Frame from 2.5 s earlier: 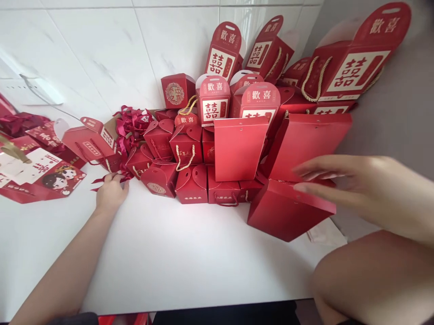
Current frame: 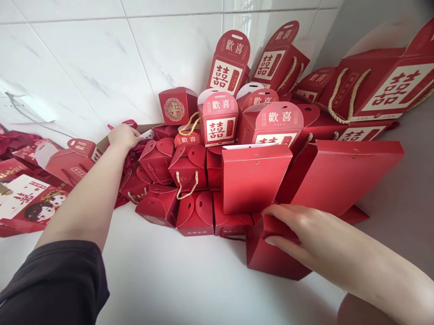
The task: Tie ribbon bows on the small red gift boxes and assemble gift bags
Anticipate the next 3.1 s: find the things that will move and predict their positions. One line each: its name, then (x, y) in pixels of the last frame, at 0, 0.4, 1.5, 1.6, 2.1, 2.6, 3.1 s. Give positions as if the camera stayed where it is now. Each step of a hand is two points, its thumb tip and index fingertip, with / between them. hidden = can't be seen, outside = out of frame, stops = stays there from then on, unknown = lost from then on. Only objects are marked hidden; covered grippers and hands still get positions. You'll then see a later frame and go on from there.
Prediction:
red gift bag with window: (278, 250) (281, 254) (284, 265) (283, 264) (281, 265) stops
white illustrated wedding card: (146, 135) (123, 113) (79, 178) (68, 196) (115, 238) stops
white illustrated wedding card: hidden (119, 116) (65, 193) (49, 217) (94, 260) stops
left hand: (145, 136)/(136, 135) (119, 119)/(120, 126) (82, 162)/(80, 176) (78, 175)/(80, 191) (120, 181)/(121, 175) (132, 162)/(130, 160) (125, 158)/(127, 158)

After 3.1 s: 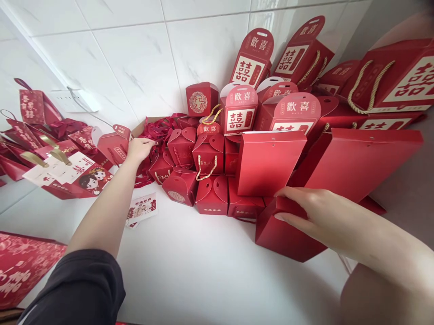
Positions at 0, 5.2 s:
red gift bag with window: (285, 232) (292, 281)
white illustrated wedding card: (143, 207) (213, 169)
right hand: (282, 209)/(280, 205) (273, 227)/(261, 190)

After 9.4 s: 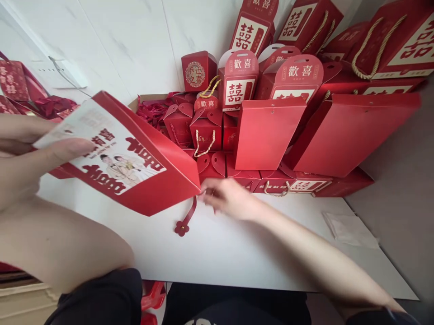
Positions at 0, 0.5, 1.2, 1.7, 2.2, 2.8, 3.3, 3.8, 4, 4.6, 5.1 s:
red gift bag with window: hidden hidden (196, 221) (199, 221) (199, 221) (198, 223) (200, 223) (200, 219) (203, 217) (228, 216) (227, 221)
white illustrated wedding card: hidden hidden (205, 206) (212, 206) (212, 205) (211, 202) (212, 204) (213, 205) (214, 208) (228, 211) (227, 216)
red ribbon strap with flower end: (188, 218) (185, 227) (226, 195) (230, 191) (229, 187) (228, 184) (228, 185) (228, 185) (230, 188) (238, 185) (228, 189)
right hand: (201, 200)/(201, 198) (187, 230)/(188, 229) (231, 194)/(226, 196) (234, 190)/(228, 192) (232, 188)/(230, 191) (232, 183)/(228, 187) (235, 186)/(230, 190) (235, 184)/(229, 186) (237, 190)/(230, 192) (258, 179)/(247, 182) (231, 188)/(229, 201)

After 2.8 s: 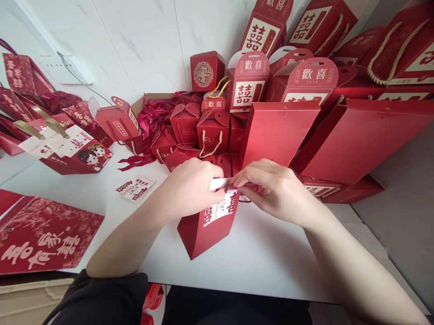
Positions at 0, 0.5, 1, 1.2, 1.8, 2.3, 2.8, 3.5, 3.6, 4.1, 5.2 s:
red gift bag with window: (206, 226) (208, 225) (208, 222) (212, 219) (236, 220) (235, 224) (236, 223) (230, 224) stops
white illustrated wedding card: (220, 204) (221, 207) (222, 208) (222, 211) (236, 214) (235, 220) (236, 218) (230, 219) stops
red ribbon strap with flower end: (239, 187) (240, 188) (240, 188) (242, 191) (251, 188) (241, 191) (247, 192) stops
left hand: (220, 189)/(207, 192) (221, 191)/(210, 197) (227, 195)/(213, 199) (236, 201)/(217, 204) (233, 203)/(236, 203) (232, 211)/(236, 206) (231, 216)/(238, 201) (221, 216)/(227, 204) (219, 215)/(226, 204) (225, 216)/(223, 195) (229, 215)/(226, 196)
right hand: (242, 186)/(237, 190) (245, 189)/(240, 193) (245, 187)/(239, 189) (247, 193)/(240, 195) (271, 183)/(259, 185) (241, 191)/(239, 204) (247, 198)/(243, 202) (265, 188)/(256, 201) (265, 184)/(256, 196) (246, 193)/(241, 200) (251, 196)/(251, 204)

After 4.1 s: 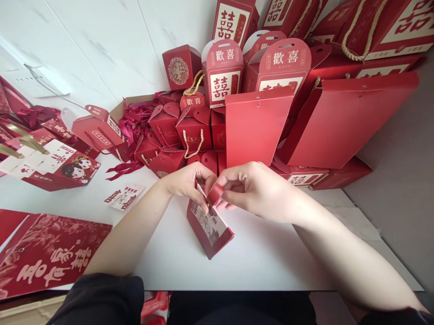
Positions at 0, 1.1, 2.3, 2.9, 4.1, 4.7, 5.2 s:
red gift bag with window: (210, 229) (210, 230) (213, 226) (216, 225) (216, 213) stops
white illustrated wedding card: (210, 223) (210, 223) (214, 222) (216, 214) (216, 206) stops
red ribbon strap with flower end: (216, 193) (217, 196) (221, 199) (221, 189) (215, 174) (217, 180) (217, 181)
left hand: (204, 221)/(204, 198) (207, 221)/(206, 200) (217, 212)/(218, 180) (213, 205)/(207, 212) (216, 191)/(213, 192) (215, 192)/(211, 196) (213, 193)/(212, 197)
right hand: (222, 196)/(217, 204) (226, 199)/(225, 207) (229, 208)/(231, 213) (230, 194)/(230, 196) (221, 182)/(224, 181) (218, 176)/(217, 176) (224, 191)/(224, 192)

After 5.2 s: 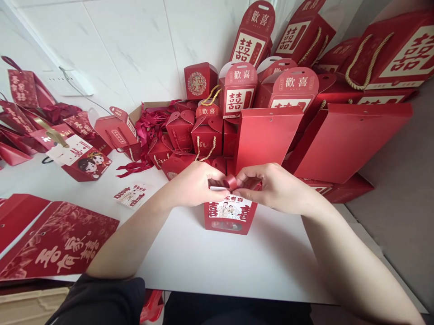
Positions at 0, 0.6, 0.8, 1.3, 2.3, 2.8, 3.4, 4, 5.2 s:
red gift bag with window: (230, 213) (229, 213) (228, 216) (226, 212) (226, 213) (227, 215) (227, 217) (225, 220) (125, 151)
white illustrated wedding card: (230, 207) (229, 208) (228, 212) (226, 204) (226, 210) (227, 211) (227, 211) (225, 213) (119, 133)
red ribbon strap with flower end: (231, 182) (229, 185) (225, 189) (228, 180) (224, 193) (231, 190) (230, 183) (229, 188) (101, 88)
left hand: (227, 193)/(225, 198) (230, 195)/(223, 199) (228, 199)/(223, 201) (224, 195)/(209, 204) (227, 204)/(204, 201) (232, 203)/(223, 199) (232, 201)/(206, 201) (228, 201)/(211, 207) (95, 130)/(74, 134)
right hand: (238, 192)/(237, 193) (239, 193)/(235, 196) (240, 192)/(235, 198) (247, 193)/(225, 180) (227, 190)/(223, 191) (238, 190)/(236, 192) (231, 179)/(232, 189) (236, 185)/(232, 192) (254, 187)/(257, 194)

